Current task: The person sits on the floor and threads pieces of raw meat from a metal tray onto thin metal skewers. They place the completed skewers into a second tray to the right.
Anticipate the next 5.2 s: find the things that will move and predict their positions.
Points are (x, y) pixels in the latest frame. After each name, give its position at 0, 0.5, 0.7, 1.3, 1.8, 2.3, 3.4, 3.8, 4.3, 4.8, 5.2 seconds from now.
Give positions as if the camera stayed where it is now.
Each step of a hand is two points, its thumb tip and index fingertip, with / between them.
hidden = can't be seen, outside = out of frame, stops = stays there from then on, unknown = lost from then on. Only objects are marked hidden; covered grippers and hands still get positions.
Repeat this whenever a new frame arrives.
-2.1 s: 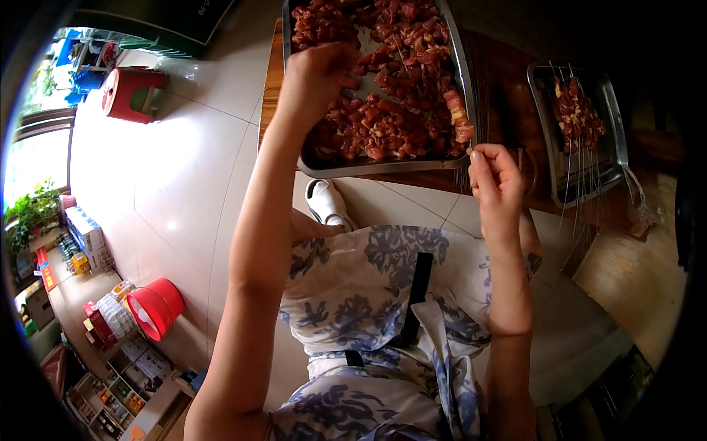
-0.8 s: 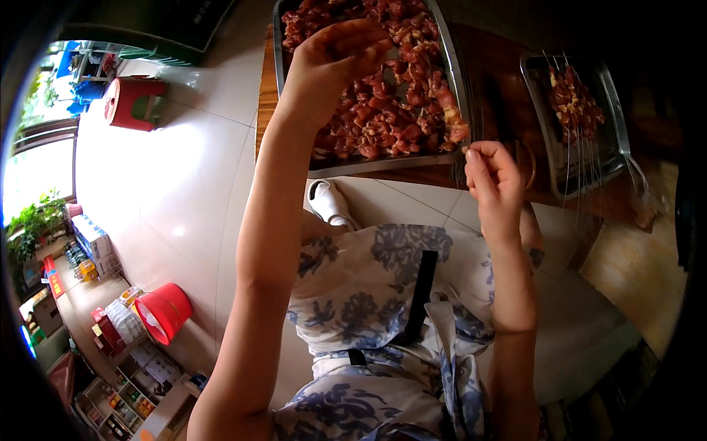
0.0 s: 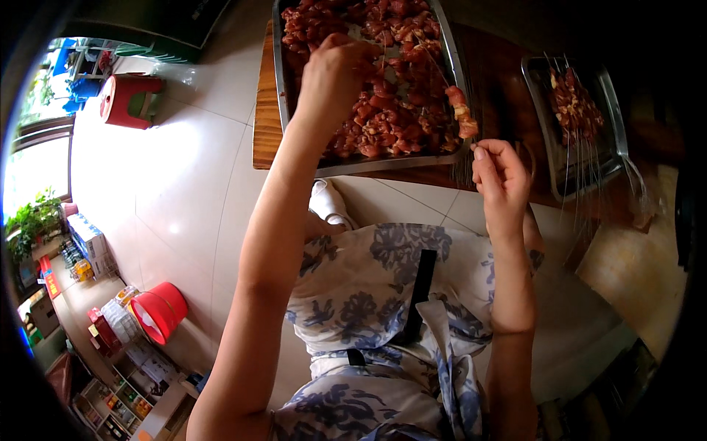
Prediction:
metal skewer with meat: (464, 117) (464, 117) (449, 121) (435, 124) (434, 125) (432, 127) (569, 109) hidden hidden hidden hidden
metal skewer with meat: hidden hidden hidden hidden hidden hidden hidden hidden (477, 102) (398, 130) (434, 147)
piece of raw meat: hidden (368, 70) (361, 37) (367, 27) (370, 32) (378, 39) hidden hidden hidden hidden hidden
left hand: (363, 68)/(374, 51) (364, 82)/(376, 65) (355, 36)/(361, 21) (354, 26)/(359, 13) (359, 33)/(360, 20) (368, 40)/(368, 27) (426, 72)/(430, 68) (395, 65)/(398, 55) (387, 60)/(391, 53) (370, 29)/(398, 22) (414, 56)/(432, 48)
right hand: (479, 152)/(474, 152) (480, 153)/(475, 152) (467, 158)/(463, 158) (456, 162)/(453, 162) (453, 163)/(451, 163) (448, 163)/(446, 163) (571, 138)/(576, 135) (471, 141)/(483, 145) (474, 141)/(487, 144) (447, 193)/(454, 191) (474, 181)/(457, 173)

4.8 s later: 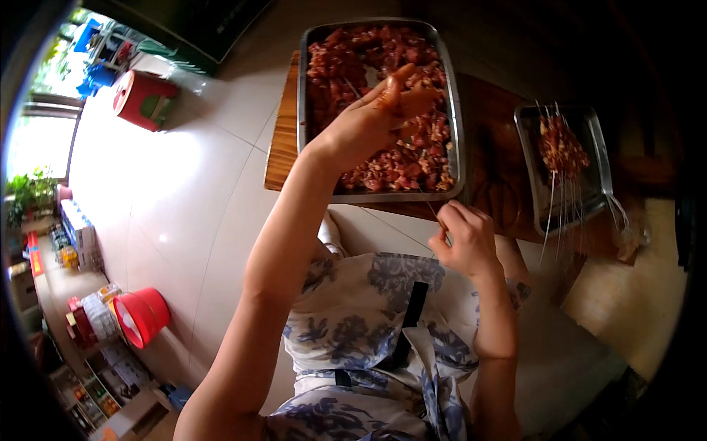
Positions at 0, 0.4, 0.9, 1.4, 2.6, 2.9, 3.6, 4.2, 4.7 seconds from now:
metal skewer with meat: (402, 168) (431, 183) (459, 171) (454, 167) (434, 160) (434, 162) (435, 163) stops
piece of raw meat: hidden hidden (360, 107) (373, 110) (378, 87) (381, 96) (394, 96) (408, 109) (416, 113)
left hand: (391, 77)/(412, 71) (424, 104)/(438, 96) (363, 117)/(350, 105) (365, 122)/(368, 111) (373, 87)/(381, 74) (385, 94)/(389, 84) (382, 83)/(387, 73) (402, 101)/(413, 91) (408, 104)/(419, 104)
right hand: (441, 226)/(447, 224) (466, 215)/(452, 207) (464, 192)/(454, 191) (461, 192)/(452, 189) (449, 201)/(444, 183) (448, 200)/(443, 184) (450, 200)/(445, 184) stops

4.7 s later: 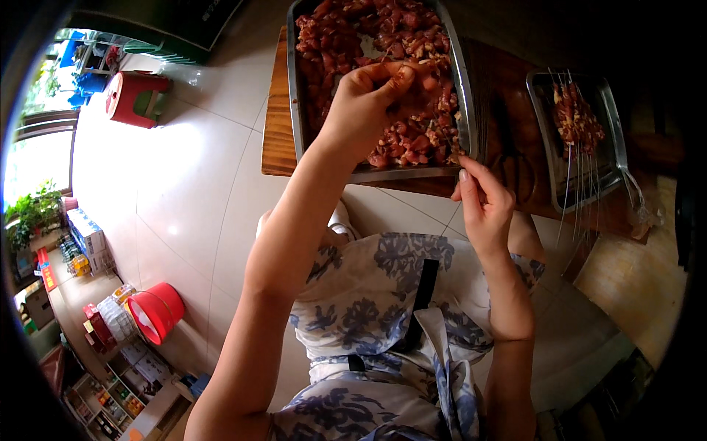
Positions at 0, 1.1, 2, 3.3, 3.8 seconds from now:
metal skewer with meat: (449, 135) (472, 128) (448, 140) (454, 140) (454, 140)
scissors with brown handles: (509, 154) (509, 154) (509, 154) (505, 168) (407, 173)
piece of raw meat: (418, 82) (462, 99) (432, 110) (437, 124) (437, 124)
pale fatty piece of meat: hidden hidden (384, 55) (375, 80) (380, 94)
left hand: (408, 72)/(421, 72) (347, 89)/(353, 74) (377, 52)/(381, 42) (357, 79)/(367, 69) (373, 105)/(377, 91)
right hand: (465, 176)/(458, 160) (482, 166)/(475, 160) (461, 170)/(456, 165) (492, 157)/(493, 150) (391, 170)/(378, 180)

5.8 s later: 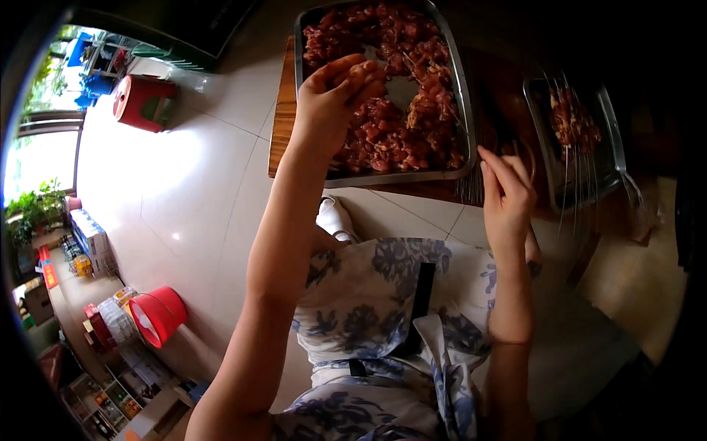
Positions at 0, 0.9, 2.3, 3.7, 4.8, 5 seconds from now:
metal skewer with meat: (455, 123) (434, 144) (477, 123) (440, 144) (439, 139) (443, 136)
pale fatty piece of meat: (370, 75) (369, 71) (456, 82) (410, 111) hidden hidden
strip of raw meat: hidden hidden (380, 83) (353, 51) (387, 68) (403, 77)
left hand: (359, 70)/(361, 58) (367, 72)/(371, 53) (365, 94)/(373, 79) (339, 47)/(352, 40) (390, 74)/(395, 58) (406, 82)/(411, 71)
right hand: (487, 166)/(485, 150) (460, 180)/(457, 167) (488, 155)/(486, 150) (462, 176)/(460, 171) (459, 173)/(458, 168) (459, 168)/(458, 163)

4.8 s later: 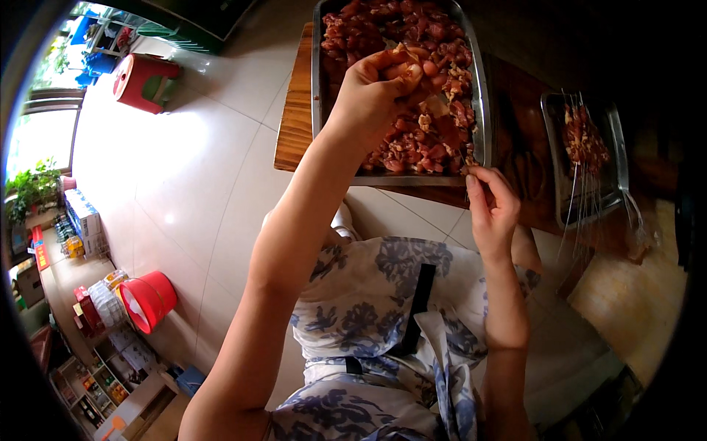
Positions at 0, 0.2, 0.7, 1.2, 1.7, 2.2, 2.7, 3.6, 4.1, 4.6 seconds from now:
metal skewer with meat: (455, 143) (459, 140) (461, 137) (453, 138) (454, 136) (473, 132) (584, 159) hidden hidden hidden
scissors with brown handles: (520, 157) (520, 157) (520, 157) (520, 157) (520, 157) (520, 157) (520, 157) (514, 150) (536, 172) (540, 171)
pale fatty piece of meat: hidden hidden hidden (426, 118) (427, 120) (460, 98) hidden hidden hidden hidden
strip of raw meat: (411, 66) (426, 77) (436, 82) (418, 77) (419, 78) (447, 71) hidden hidden hidden hidden
left hand: (413, 72)/(419, 57) (430, 82)/(435, 71) (443, 95)/(442, 81) (391, 50)/(405, 45) (410, 56)/(427, 57) (452, 113)/(450, 88) (399, 85)/(404, 63) (378, 66)/(384, 50) stops
right hand: (471, 179)/(470, 174) (472, 174)/(471, 169) (474, 168)/(473, 163) (470, 172)/(468, 169) (469, 172)/(469, 169) (489, 165)/(490, 161) (587, 180)/(590, 176) (510, 179)/(526, 165) (526, 195)/(534, 183) (496, 195)/(501, 196)

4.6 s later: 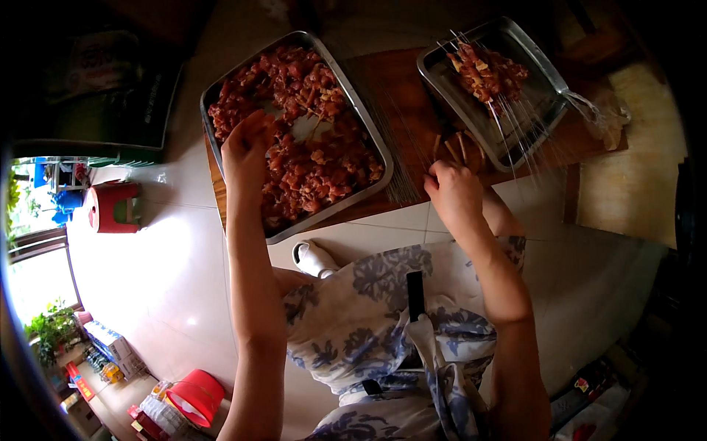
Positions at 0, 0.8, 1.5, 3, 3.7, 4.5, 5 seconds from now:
thin metal skewer: (415, 149) (417, 143) hidden (404, 132) (409, 125) (420, 154) (330, 195)
left hand: (260, 132)/(262, 114) (263, 131)/(266, 112) (256, 134)/(259, 114) (265, 119)/(265, 111) (263, 127)/(263, 115) (264, 126)/(263, 115) (253, 117)/(277, 90)
right hand: (429, 178)/(436, 176) (424, 177)/(432, 173) (410, 160)/(422, 156) (415, 160)/(431, 154) (416, 142)/(431, 140) (429, 180)/(432, 186) (381, 248)/(381, 242)

